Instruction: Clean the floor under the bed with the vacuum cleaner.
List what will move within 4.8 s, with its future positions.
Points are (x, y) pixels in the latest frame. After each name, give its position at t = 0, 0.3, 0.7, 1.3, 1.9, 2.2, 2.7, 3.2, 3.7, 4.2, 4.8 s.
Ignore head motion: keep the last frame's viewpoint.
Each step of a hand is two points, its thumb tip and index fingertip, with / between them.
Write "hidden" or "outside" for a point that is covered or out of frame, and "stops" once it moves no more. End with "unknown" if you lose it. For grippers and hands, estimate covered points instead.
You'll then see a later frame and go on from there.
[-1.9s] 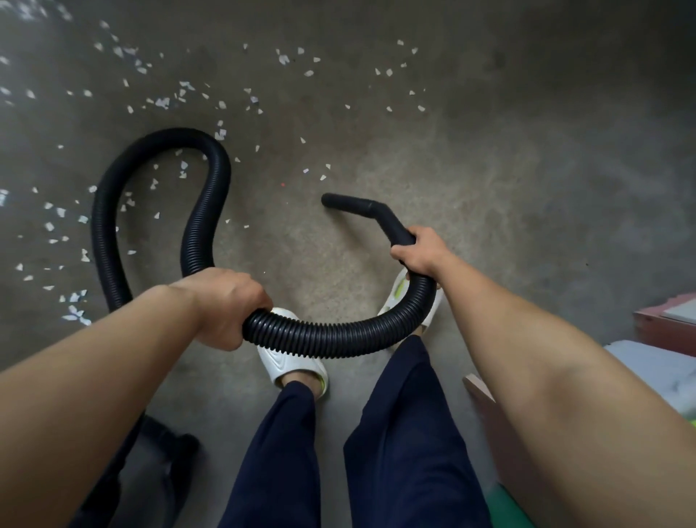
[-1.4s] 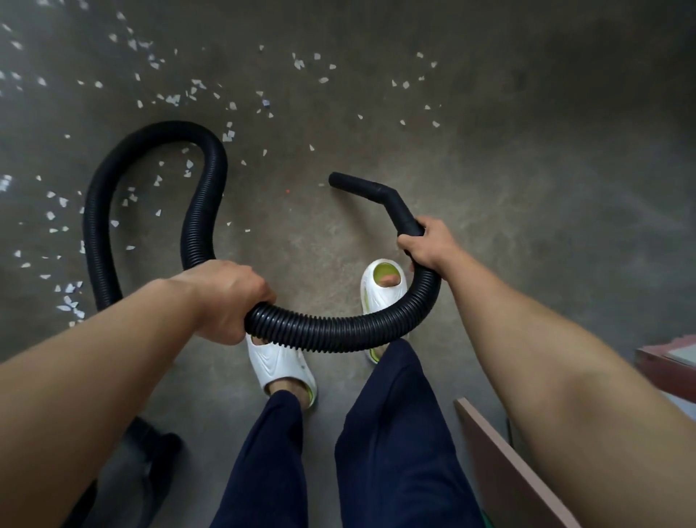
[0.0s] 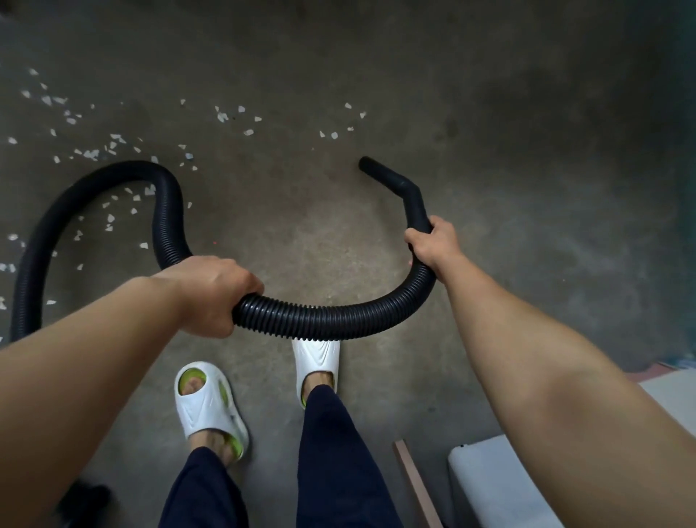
black vacuum hose with nozzle: (315, 322) (316, 303) (304, 304) (302, 271) (215, 303) (170, 297) (62, 299) (106, 369) (103, 434) (101, 439) (33, 433)
left hand: (232, 310)/(241, 306) (233, 297)/(243, 292) (220, 292)/(231, 289) (228, 269)/(233, 260) (124, 314)/(128, 304) (70, 304)/(69, 296) outside outside outside outside outside
right hand: (405, 234)/(411, 231) (407, 212)/(414, 210) (376, 201)/(382, 196) (386, 165)/(393, 163) (296, 174)/(307, 170) (264, 176)/(277, 172) (167, 168)/(183, 165) (205, 254)/(216, 245) (194, 315)/(194, 305) (214, 323)/(222, 312) (131, 294)/(143, 281)

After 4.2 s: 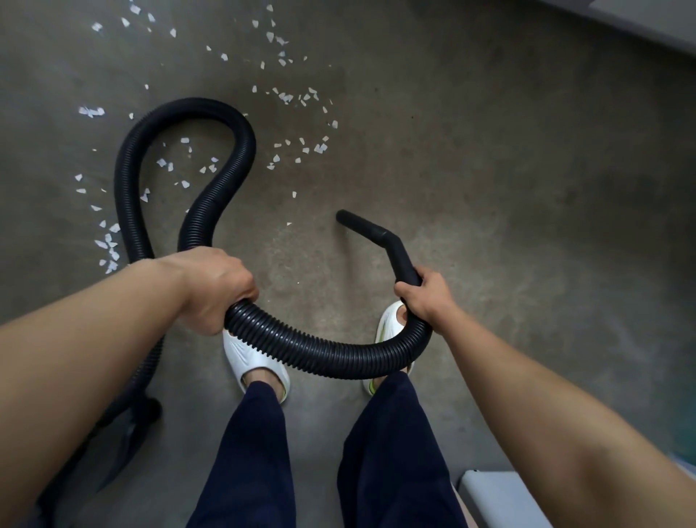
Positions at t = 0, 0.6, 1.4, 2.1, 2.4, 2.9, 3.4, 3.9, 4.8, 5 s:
black vacuum hose with nozzle: (311, 354) (260, 329) (273, 227) (274, 159) (264, 147) (328, 179) (317, 193) (278, 258) (168, 307) (150, 306)
left hand: (224, 313)/(228, 310) (147, 304)/(155, 300) (153, 202)/(166, 199) (162, 148)/(178, 145) (150, 146)/(164, 140) (209, 144)/(220, 139) (206, 161)/(214, 156) (152, 224)/(158, 221) (16, 312)/(25, 306) (1, 328)/(21, 318)
right hand: (397, 288)/(401, 282) (348, 239)/(355, 230) (356, 127)/(365, 124) (336, 34)/(344, 29) (309, 18)/(318, 15) (411, 97)/(418, 99) (391, 106)/(398, 105) (344, 171)/(350, 166) (246, 192)/(255, 186) (219, 180)/(232, 172)

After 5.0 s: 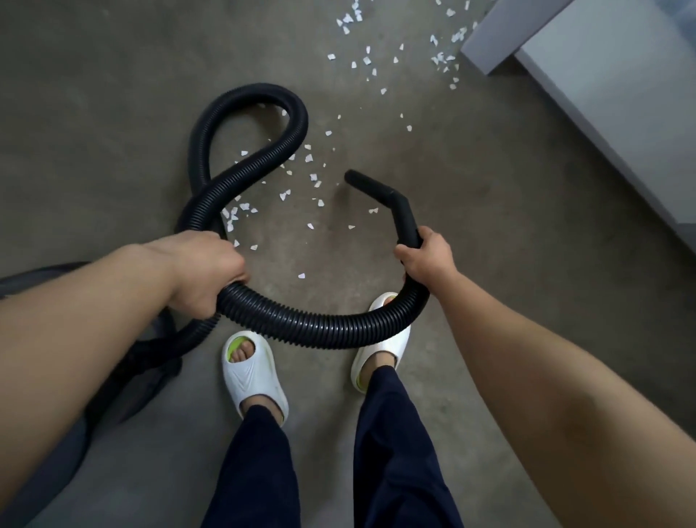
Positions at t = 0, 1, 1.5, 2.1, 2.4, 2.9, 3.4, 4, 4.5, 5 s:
black vacuum hose with nozzle: (307, 329) (106, 284) (19, 332) (122, 403) (224, 371) (242, 341) (145, 372) (142, 429) (143, 434) (190, 441)
gray vacuum cleaner canister: (54, 435) outside outside outside stops
left hand: (210, 298)/(221, 293) (13, 411)/(22, 355) outside (105, 442)/(127, 385) (154, 371)/(180, 358) (132, 298)/(163, 280) (14, 337)/(23, 321) (25, 378)/(26, 360) (23, 380)/(21, 366) (86, 385)/(86, 376)
right hand: (398, 249)/(405, 245) (200, 270)/(198, 191) (87, 299)/(60, 219) (144, 261)/(146, 171) (297, 255)/(333, 189) (351, 251)/(374, 199) (267, 283)/(286, 237) (233, 343)/(236, 298) (246, 354)/(252, 311) (306, 372)/(317, 335)

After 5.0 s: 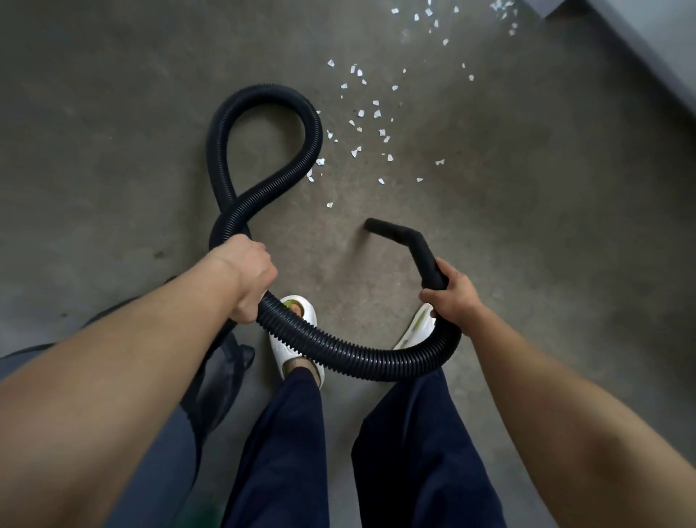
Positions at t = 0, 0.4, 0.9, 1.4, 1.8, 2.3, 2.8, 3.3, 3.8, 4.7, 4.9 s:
black vacuum hose with nozzle: (337, 355) (341, 344) (290, 309) (328, 299) (400, 261) (392, 242) (398, 206) (400, 222) (427, 263) (353, 244) (372, 248)
left hand: (252, 301)/(253, 292) (264, 285)/(262, 273) (214, 265)/(212, 254) (249, 241)/(246, 234) (323, 198)/(323, 194) (317, 185)/(318, 183) (322, 167)/(322, 165) (320, 175)/(319, 175) (350, 199)/(350, 197) (267, 205)/(267, 205) (280, 206)/(281, 209)
right hand: (422, 297)/(425, 265) (423, 290)/(425, 252) (372, 235)/(372, 202) (425, 249)/(433, 223) (498, 225)/(510, 202) (464, 179)/(464, 150) (468, 121)/(467, 97) (471, 142)/(479, 111) (487, 199)/(490, 167) (395, 152)/(393, 109) (417, 160)/(417, 118)

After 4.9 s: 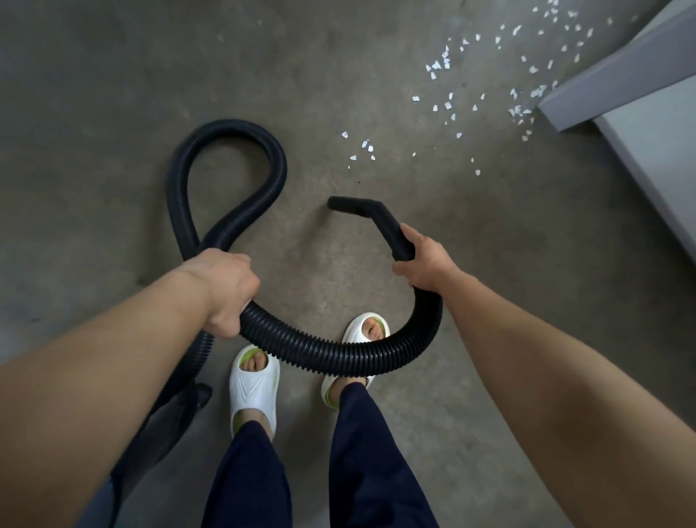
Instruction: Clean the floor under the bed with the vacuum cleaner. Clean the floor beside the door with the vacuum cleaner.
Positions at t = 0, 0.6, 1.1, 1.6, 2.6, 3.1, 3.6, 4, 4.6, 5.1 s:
black vacuum hose with nozzle: (324, 356) (334, 316) (356, 316) (426, 287) (407, 206) (450, 150) (492, 114) (493, 70) (489, 43) (459, 80)
left hand: (235, 314)/(239, 310) (255, 289)/(257, 286) (280, 273)/(280, 276) (362, 231)/(362, 230) (368, 104)/(394, 122) (416, 98)/(446, 84) (464, 37)/(498, 54) (468, 10)/(494, 12) outside (418, 16)/(437, 21)
right hand: (394, 266)/(404, 222) (408, 209)/(424, 169) (418, 228)/(424, 190) (533, 239)/(545, 226) (515, 228)/(533, 229) (551, 162)/(563, 165) (553, 129)/(558, 137) (560, 78)/(561, 90) (547, 73)/(552, 90) (526, 84)/(531, 84)

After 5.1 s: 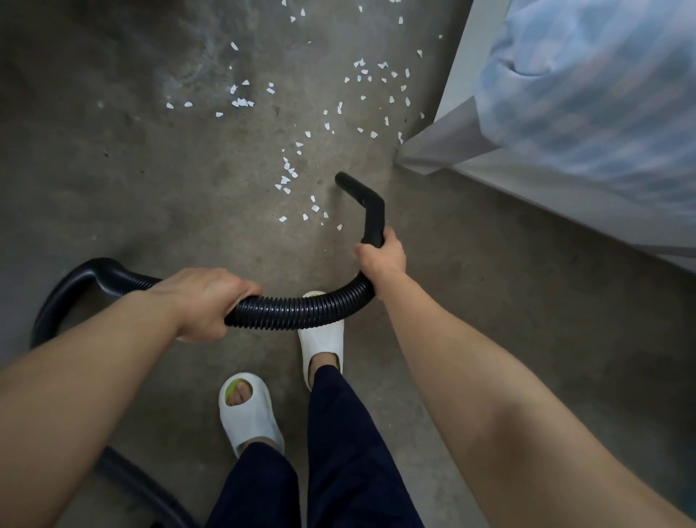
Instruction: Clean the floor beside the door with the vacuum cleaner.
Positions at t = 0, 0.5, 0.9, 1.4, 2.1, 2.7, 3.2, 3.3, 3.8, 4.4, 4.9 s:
black vacuum hose with nozzle: (294, 312) (277, 371) (270, 360) (293, 351) (291, 310) (298, 265) (257, 226) (238, 207) (159, 199) (115, 199) (155, 119)
left hand: (222, 314)/(241, 310) (198, 378)/(220, 375) (189, 372)/(205, 370) (212, 361)/(230, 356) (214, 321)/(229, 317) (222, 286)/(235, 277) (168, 241)/(179, 231) (151, 229)/(158, 211) (62, 214)/(53, 199) outside/(4, 204) (55, 130)/(66, 111)
right hand: (359, 250)/(365, 234) (345, 307)/(366, 292) (333, 282)/(350, 266) (347, 296)/(363, 277) (350, 243)/(365, 223) (357, 191)/(369, 177) (314, 153)/(326, 133) (299, 133)/(316, 115) (241, 128)/(262, 108) (192, 118)/(213, 85) (225, 34)/(251, 3)

